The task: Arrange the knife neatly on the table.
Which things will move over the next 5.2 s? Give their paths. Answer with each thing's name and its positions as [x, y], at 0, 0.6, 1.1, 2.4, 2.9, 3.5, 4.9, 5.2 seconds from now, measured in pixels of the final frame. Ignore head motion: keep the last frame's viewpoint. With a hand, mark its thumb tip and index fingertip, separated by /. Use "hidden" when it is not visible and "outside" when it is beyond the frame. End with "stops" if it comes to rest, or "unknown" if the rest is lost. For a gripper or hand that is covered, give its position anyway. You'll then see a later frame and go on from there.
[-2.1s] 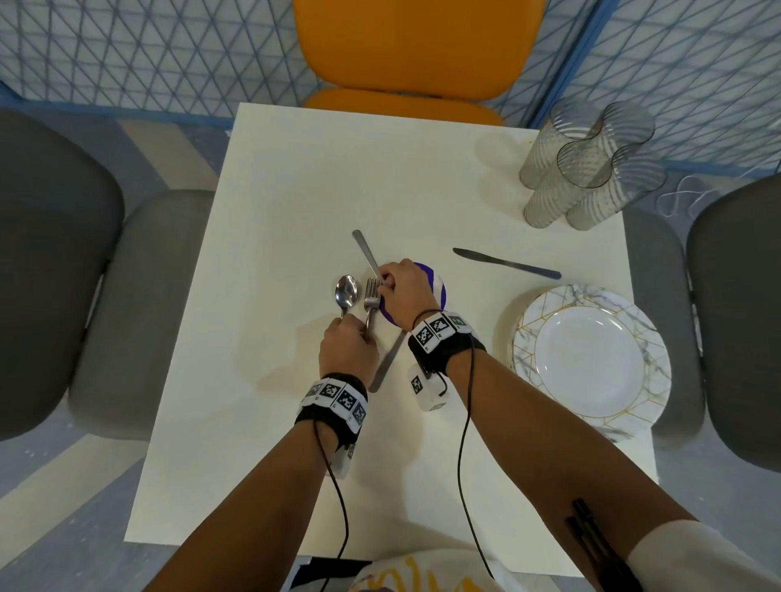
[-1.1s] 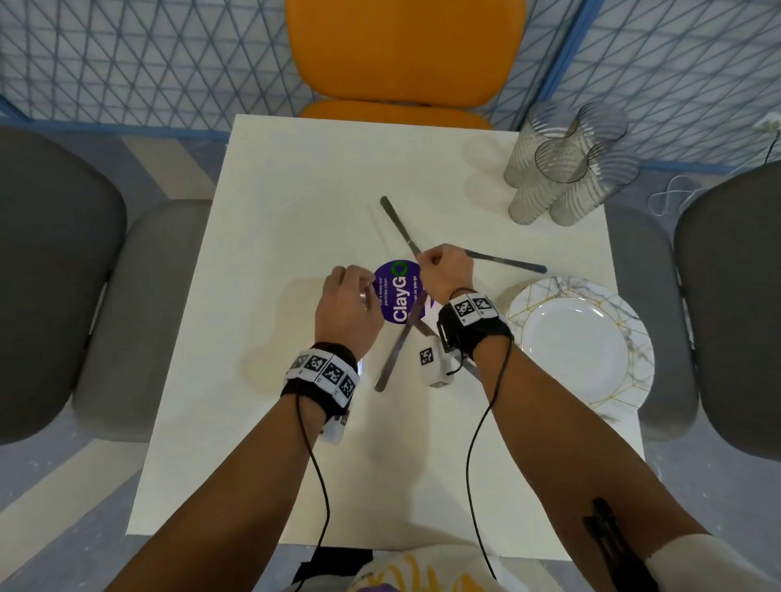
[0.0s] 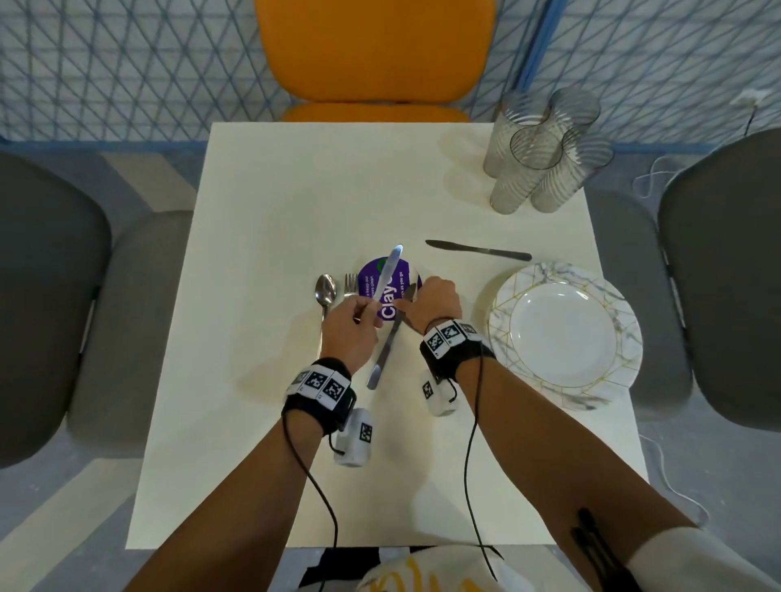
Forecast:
silver table knife: [383, 280] [384, 276] [403, 280] [378, 293] [381, 274] [398, 286] [383, 256] [389, 253]
silver table knife: [392, 336] [414, 320] [411, 287] hidden hidden hidden hidden hidden
silver table knife: [434, 343] [434, 343] [434, 343] [413, 325] [428, 312] [406, 286] hidden hidden
silver table knife: [478, 249] [478, 249] [478, 249] [478, 249] [478, 249] [478, 249] [438, 203] [413, 242]
left hand: [372, 301]/[379, 310] [372, 303]/[379, 309] [392, 296]/[407, 295] [370, 314]/[388, 318] [375, 298]/[391, 302] [394, 295]/[408, 299] [381, 266]/[398, 267] [384, 269]/[400, 273]
right hand: [399, 298]/[421, 298] [412, 280]/[421, 293] [415, 254]/[420, 262] [405, 317]/[426, 319] [422, 270]/[429, 274] [401, 254]/[413, 258] [431, 201]/[433, 200] [413, 226]/[416, 227]

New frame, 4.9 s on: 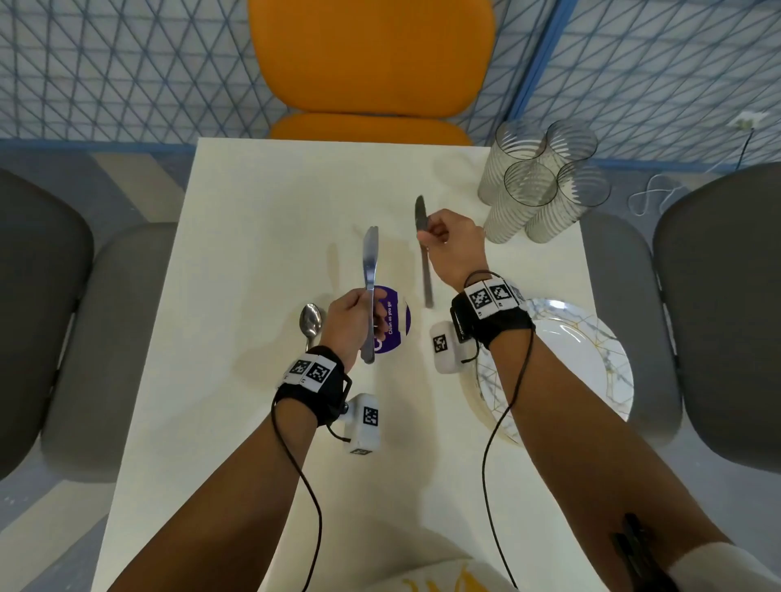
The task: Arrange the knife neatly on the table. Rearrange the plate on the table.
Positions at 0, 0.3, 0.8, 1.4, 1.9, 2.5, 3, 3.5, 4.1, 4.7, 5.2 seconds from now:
silver table knife: [369, 294] [374, 293] [382, 347] [391, 355] [384, 341] [376, 338] [376, 353] [392, 358] stops
silver table knife: [425, 251] [395, 300] [379, 352] hidden hidden hidden hidden hidden hidden hidden hidden
white marble-rimmed plate: [559, 369] [559, 369] [559, 369] [559, 369] [559, 369] [559, 369] [559, 369] [559, 369] [544, 371] [535, 362] [517, 340]
left hand: [368, 300]/[385, 303] [370, 305]/[387, 309] [382, 342]/[400, 341] [392, 365]/[392, 358] [384, 362]/[378, 340] [378, 358]/[371, 354] [377, 351]/[369, 342] [440, 352]/[446, 353] [493, 352]/[487, 359] [476, 344]/[461, 326] [448, 310]/[440, 299]
right hand: [421, 235]/[423, 233] [401, 263]/[404, 265] [388, 311]/[402, 302] [394, 312]/[399, 321] [379, 312]/[393, 313] [369, 316]/[385, 295] [397, 310]/[389, 303] [522, 341]/[510, 333] [581, 345]/[602, 337] [585, 341]/[609, 332] [593, 306]/[595, 297]

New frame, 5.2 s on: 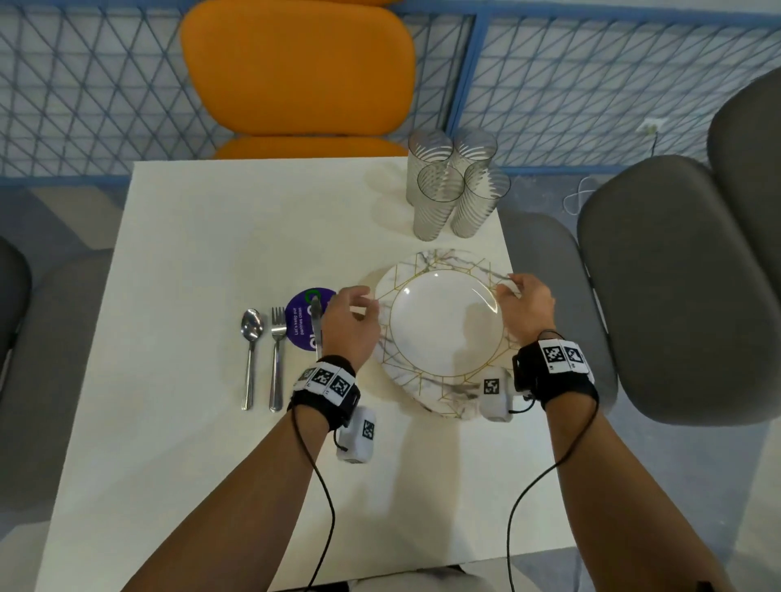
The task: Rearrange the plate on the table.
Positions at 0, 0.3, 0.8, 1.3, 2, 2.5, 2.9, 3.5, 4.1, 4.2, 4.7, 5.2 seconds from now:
white marble-rimmed plate: [444, 323] [367, 281] [315, 207] stops
white marble-rimmed plate: hidden hidden hidden hidden hidden hidden hidden [316, 322] [188, 318] [165, 326] [169, 333] [166, 334]
white marble-rimmed plate: hidden [448, 377] [453, 343] [461, 352] [459, 347] [458, 348] [449, 340] [401, 299] [356, 298] [358, 300] [374, 304] [371, 309]
white marble-rimmed plate: hidden hidden hidden hidden hidden hidden hidden [325, 336] [297, 323] [296, 323] [315, 325] [303, 330]
left hand: [374, 300]/[368, 291] [297, 267]/[302, 272] [261, 221]/[261, 224] [279, 214]/[261, 219] [338, 248]/[345, 241] [403, 323]/[398, 320] [391, 313]/[390, 313] [283, 298]/[291, 297] [98, 332]/[111, 337] [78, 346]/[95, 349] [86, 351]/[85, 358] [102, 323]/[93, 314]
right hand: [504, 285]/[507, 279] [429, 251]/[437, 251] [466, 290]/[464, 284] [497, 302]/[501, 290] [491, 309]/[505, 297] [499, 331]/[521, 326] [497, 323]/[518, 321] [456, 283]/[463, 303] [397, 305]/[397, 308] [399, 307]/[399, 308] [411, 313]/[413, 313] [413, 314]/[417, 315]

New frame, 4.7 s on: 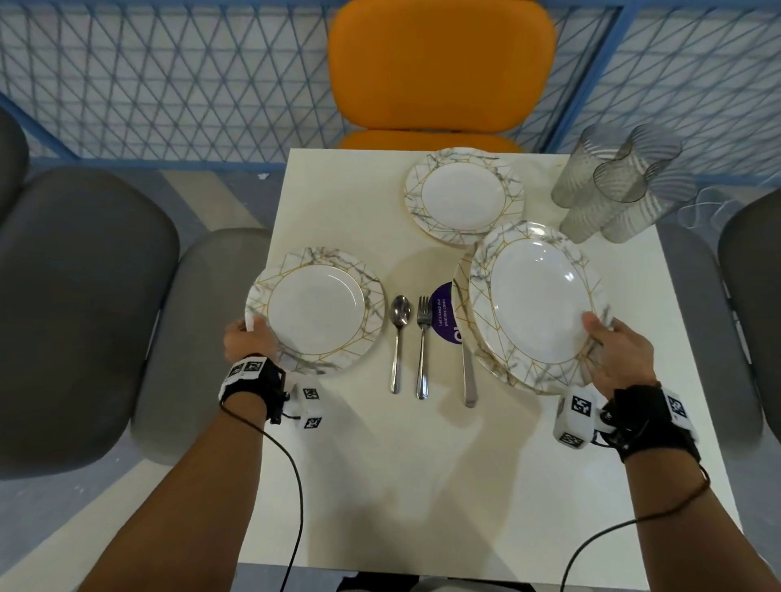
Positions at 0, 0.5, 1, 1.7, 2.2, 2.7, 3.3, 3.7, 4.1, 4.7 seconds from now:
white marble-rimmed plate: [538, 303] [533, 306] [549, 320] [622, 316] [606, 322] [610, 326] [622, 326] stops
white marble-rimmed plate: [466, 317] [455, 321] [470, 310] [493, 295] [462, 295] [474, 303] [461, 422] [455, 480] stops
left hand: [260, 319]/[253, 325] [285, 294]/[275, 285] [474, 299]/[490, 297] [427, 282]/[424, 275] [395, 290]/[398, 289] [403, 295]/[408, 296] [386, 380]/[391, 376] [384, 434]/[391, 436] [390, 440]/[395, 436] [391, 439]/[396, 437]
right hand: [583, 316]/[580, 317] [587, 317]/[585, 319] [628, 325]/[630, 325] [704, 331]/[695, 332] [689, 331]/[682, 339] [693, 336]/[709, 330] [533, 393]/[532, 381] [523, 451]/[525, 445] [530, 457]/[530, 452] [523, 448]/[530, 444]

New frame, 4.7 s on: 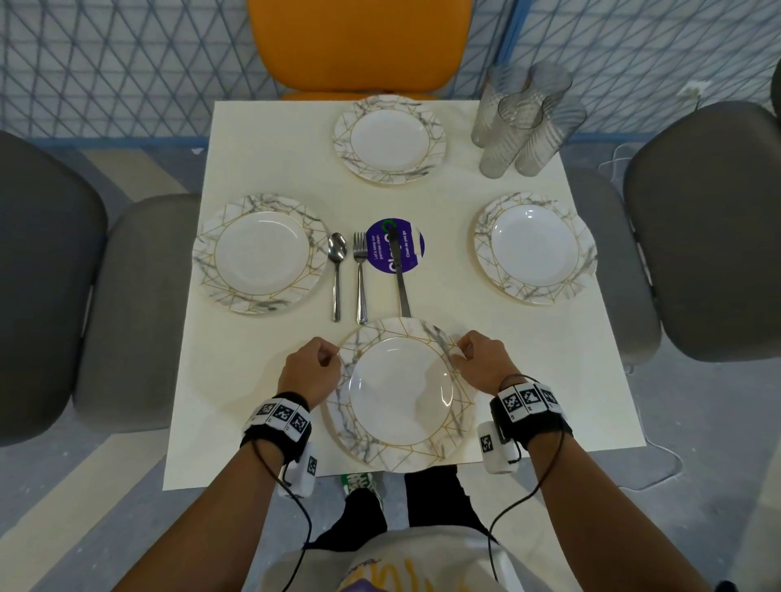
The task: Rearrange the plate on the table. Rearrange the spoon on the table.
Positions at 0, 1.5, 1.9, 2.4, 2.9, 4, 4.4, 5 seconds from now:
silver spoon stack: [337, 276] [334, 268] [344, 266] [346, 265] [352, 264] [396, 284] [424, 303] [428, 311]
silver spoon: hidden hidden hidden hidden hidden hidden [468, 308] [500, 374]
left hand: [334, 359]/[338, 356] [342, 278]/[333, 285] [350, 279]/[346, 282] [345, 282]/[346, 284] [350, 277]/[350, 276] [391, 302]/[393, 304] [428, 325]/[434, 327] [433, 334]/[442, 335]
right hand: [454, 354]/[460, 351] [375, 264]/[370, 266] [379, 256]/[374, 256] [355, 256]/[361, 271] [345, 254]/[353, 271] [410, 270]/[411, 275] [483, 291]/[481, 297] [500, 350]/[508, 348]

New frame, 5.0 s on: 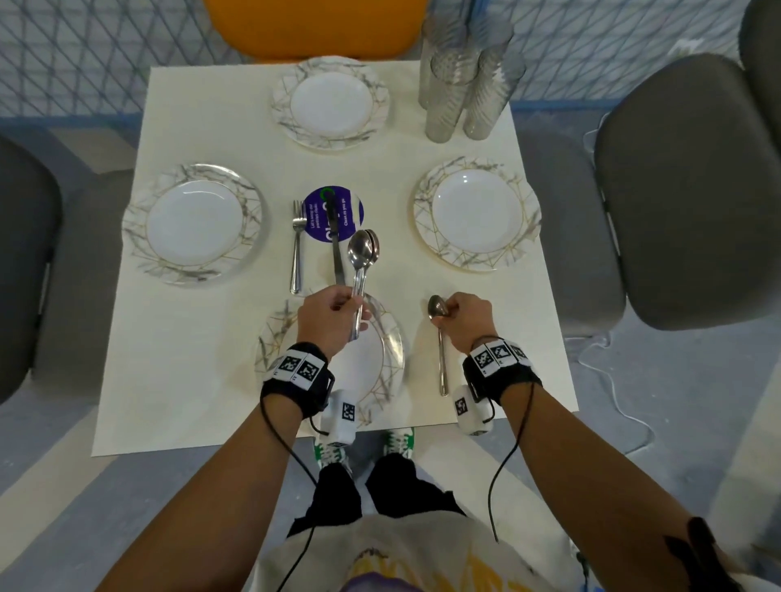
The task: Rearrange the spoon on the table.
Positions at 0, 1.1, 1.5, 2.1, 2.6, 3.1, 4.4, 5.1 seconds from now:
silver spoon stack: [359, 280] [367, 264] [358, 234] [370, 120] [416, 101] [412, 104] [396, 106] [400, 109]
silver spoon: [441, 343] [437, 373] stops
silver spoon: hidden hidden [380, 220] [426, 168] [468, 150] [466, 136] [466, 136] [459, 125]
ribbed drinking glass: [493, 95] [493, 95] [493, 95] [493, 95] [493, 95] [489, 85] [488, 73] [488, 73]
ribbed drinking glass: [448, 95] [448, 95] [448, 95] [448, 95] [448, 95] [448, 95] [444, 76] [442, 75]
left hand: [355, 301]/[363, 302] [367, 285]/[369, 284] [353, 254]/[359, 254] [393, 134]/[387, 152] [439, 127]/[435, 127] [431, 129]/[428, 127] [413, 128]/[415, 126] [422, 128]/[421, 128]
right hand: [434, 318]/[443, 317] [394, 258]/[394, 257] [375, 234]/[374, 233] [443, 169]/[435, 171] [489, 126]/[494, 125] [476, 108]/[502, 98] [436, 94]/[458, 107] [494, 130]/[494, 136]

